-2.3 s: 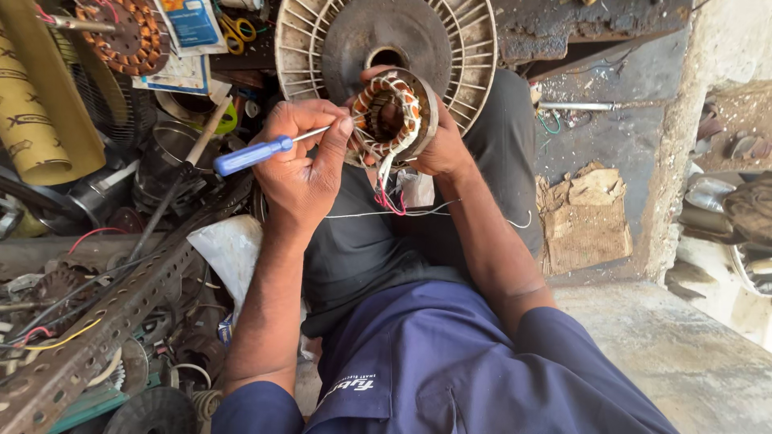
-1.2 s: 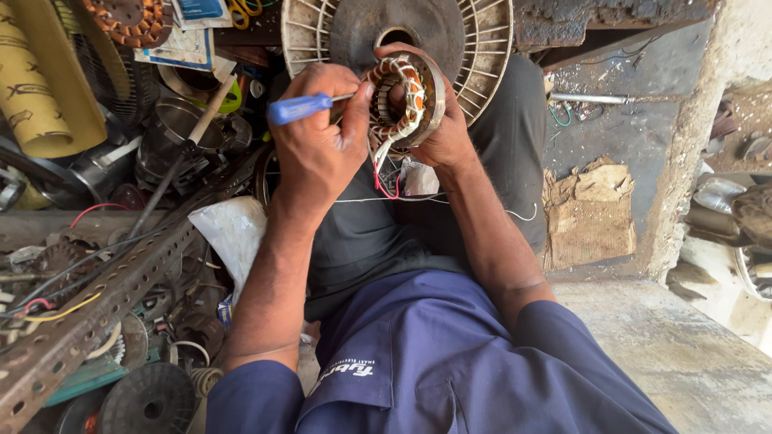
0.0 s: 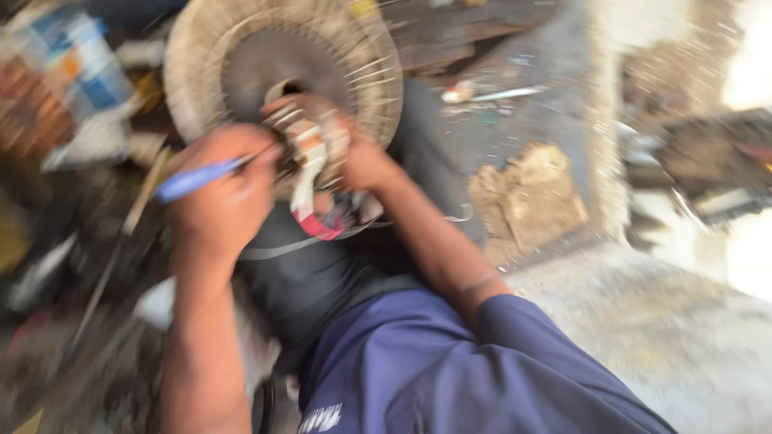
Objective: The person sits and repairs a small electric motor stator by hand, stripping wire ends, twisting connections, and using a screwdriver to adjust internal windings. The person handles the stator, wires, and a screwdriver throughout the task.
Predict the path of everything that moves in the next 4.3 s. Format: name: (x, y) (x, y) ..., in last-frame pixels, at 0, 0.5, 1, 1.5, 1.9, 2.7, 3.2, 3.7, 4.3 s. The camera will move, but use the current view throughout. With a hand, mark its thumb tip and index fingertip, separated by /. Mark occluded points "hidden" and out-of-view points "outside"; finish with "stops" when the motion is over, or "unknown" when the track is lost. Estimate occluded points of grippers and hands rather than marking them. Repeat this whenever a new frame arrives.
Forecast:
copper-wound motor stator: (308, 151) (307, 165) (302, 180) (309, 150) (311, 149) (306, 154) stops
blue-handled screwdriver: (215, 172) (225, 196) (238, 214) (216, 185) (236, 184) (246, 184) (200, 202) (209, 187) (185, 205)
left hand: (268, 153)/(259, 156) (276, 178)/(265, 178) (278, 181)/(277, 175) (271, 153)/(256, 153) (276, 151)/(265, 158) (272, 158)/(269, 158) (258, 161)/(240, 158) (256, 154)/(247, 157) (250, 176)/(236, 174)
right hand: (297, 169)/(278, 118) (301, 173)/(281, 135) (296, 176)/(274, 150) (301, 153)/(277, 120) (301, 153)/(278, 119) (299, 153)/(277, 127) (298, 147)/(273, 126) (297, 146)/(273, 127) (295, 152)/(272, 124)

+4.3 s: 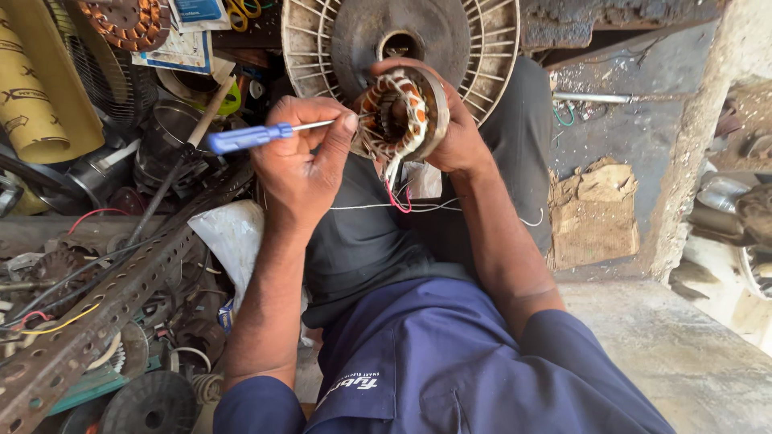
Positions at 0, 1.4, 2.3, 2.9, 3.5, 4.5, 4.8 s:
blue-handled screwdriver: (276, 133) (323, 115) (297, 126) (310, 129) (325, 118) (303, 115) (282, 108)
left hand: (348, 120)/(334, 113) (355, 98)/(346, 112) (356, 105)/(345, 110) (373, 110)/(359, 109) (372, 102)/(359, 111) (355, 97)/(339, 105) (345, 95)/(329, 110)

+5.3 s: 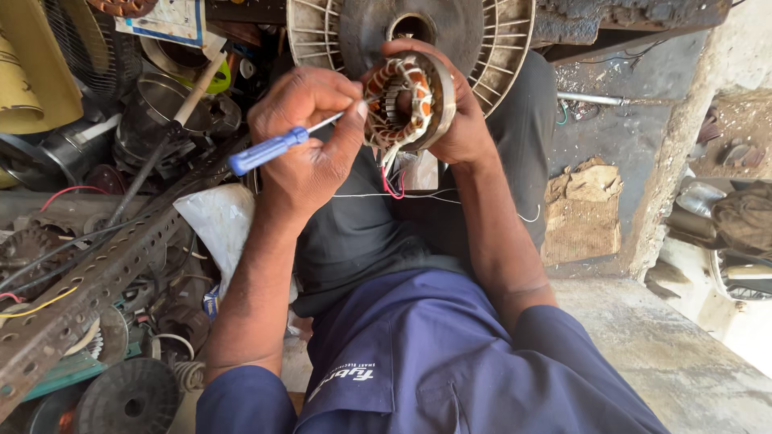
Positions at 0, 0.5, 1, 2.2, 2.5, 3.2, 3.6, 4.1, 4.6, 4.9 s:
copper-wound motor stator: (408, 101) (410, 105) (411, 107) (422, 113) (422, 112) (411, 108) (412, 110) (408, 112) (418, 108) (418, 110)
blue-handled screwdriver: (293, 137) (307, 148) (307, 145) (321, 106) (346, 129) (305, 147) (301, 134) (316, 143) (334, 140) (312, 130)
left hand: (361, 99)/(352, 103) (362, 114)/(351, 111) (364, 112)/(353, 112) (381, 107)/(364, 111) (382, 110)/(371, 113) (369, 119)/(359, 117) (369, 112)/(356, 110) (368, 115)/(360, 119) (377, 106)/(372, 103) (380, 110)/(368, 104)
right hand: (405, 103)/(394, 51) (406, 104)/(393, 50) (406, 108)/(397, 53) (411, 104)/(405, 60) (403, 103)/(404, 58) (406, 111)/(393, 52) (397, 105)/(388, 44) (396, 123)/(393, 58) (408, 101)/(406, 44) (408, 100)/(397, 57)

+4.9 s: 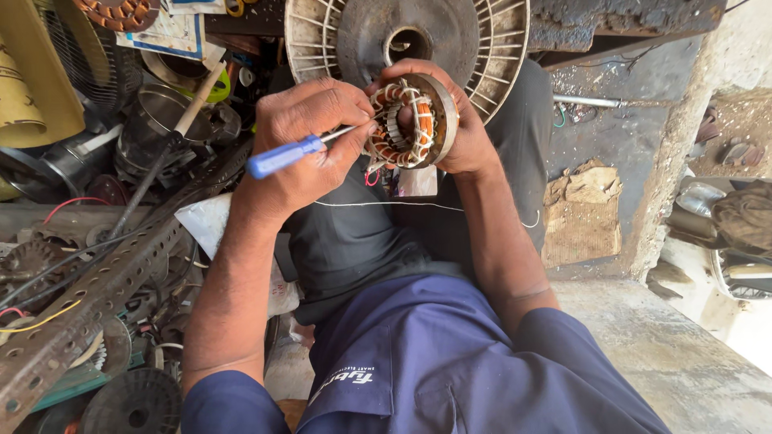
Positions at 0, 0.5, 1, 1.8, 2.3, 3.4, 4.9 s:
blue-handled screwdriver: (306, 146) (313, 149) (297, 149) (314, 135) (292, 162) (301, 157) (352, 152)
left hand: (373, 124)/(361, 118) (372, 127)/(360, 127) (368, 127)/(357, 119) (352, 123)/(345, 122) (362, 127)/(345, 124) (360, 125)/(350, 126) (366, 117)/(368, 129)

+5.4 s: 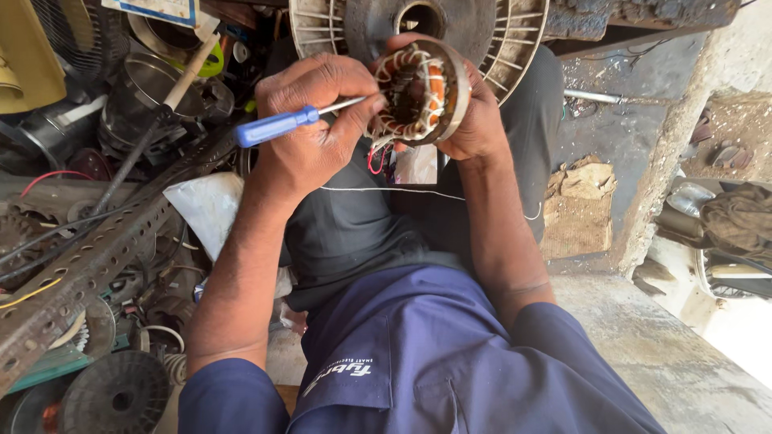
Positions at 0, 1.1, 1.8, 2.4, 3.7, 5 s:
blue-handled screwdriver: (303, 117) (336, 108) (308, 141) (315, 132) (351, 134) (311, 128)
left hand: (381, 94)/(368, 89) (386, 79)/(377, 82) (381, 107)/(366, 104) (382, 102)/(369, 103) (388, 97)/(378, 103) (378, 99)/(370, 95)
right hand: (431, 79)/(397, 42) (419, 75)/(402, 44) (418, 97)/(410, 49) (419, 95)/(409, 49) (413, 89)/(413, 44) (403, 92)/(404, 46)

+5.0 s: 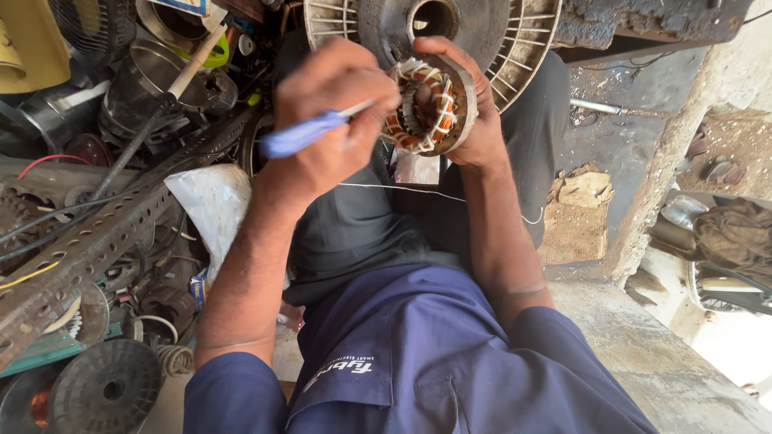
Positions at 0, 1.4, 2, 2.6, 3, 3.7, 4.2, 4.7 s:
blue-handled screwdriver: (326, 123) (357, 133) (367, 108) (318, 100) (322, 98) (333, 100) (329, 129) (380, 136)
left hand: (393, 97)/(387, 92) (398, 90)/(397, 95) (396, 82)/(397, 84) (398, 80)/(386, 74) (399, 79)/(390, 78) (401, 91)/(395, 82) (393, 93)/(389, 82) (416, 101)/(405, 109)
right hand: (416, 92)/(420, 47) (423, 91)/(428, 44) (423, 90)/(431, 42) (431, 87)/(433, 35) (432, 89)/(433, 37) (428, 94)/(432, 42) (436, 85)/(432, 39) (427, 92)/(429, 42)

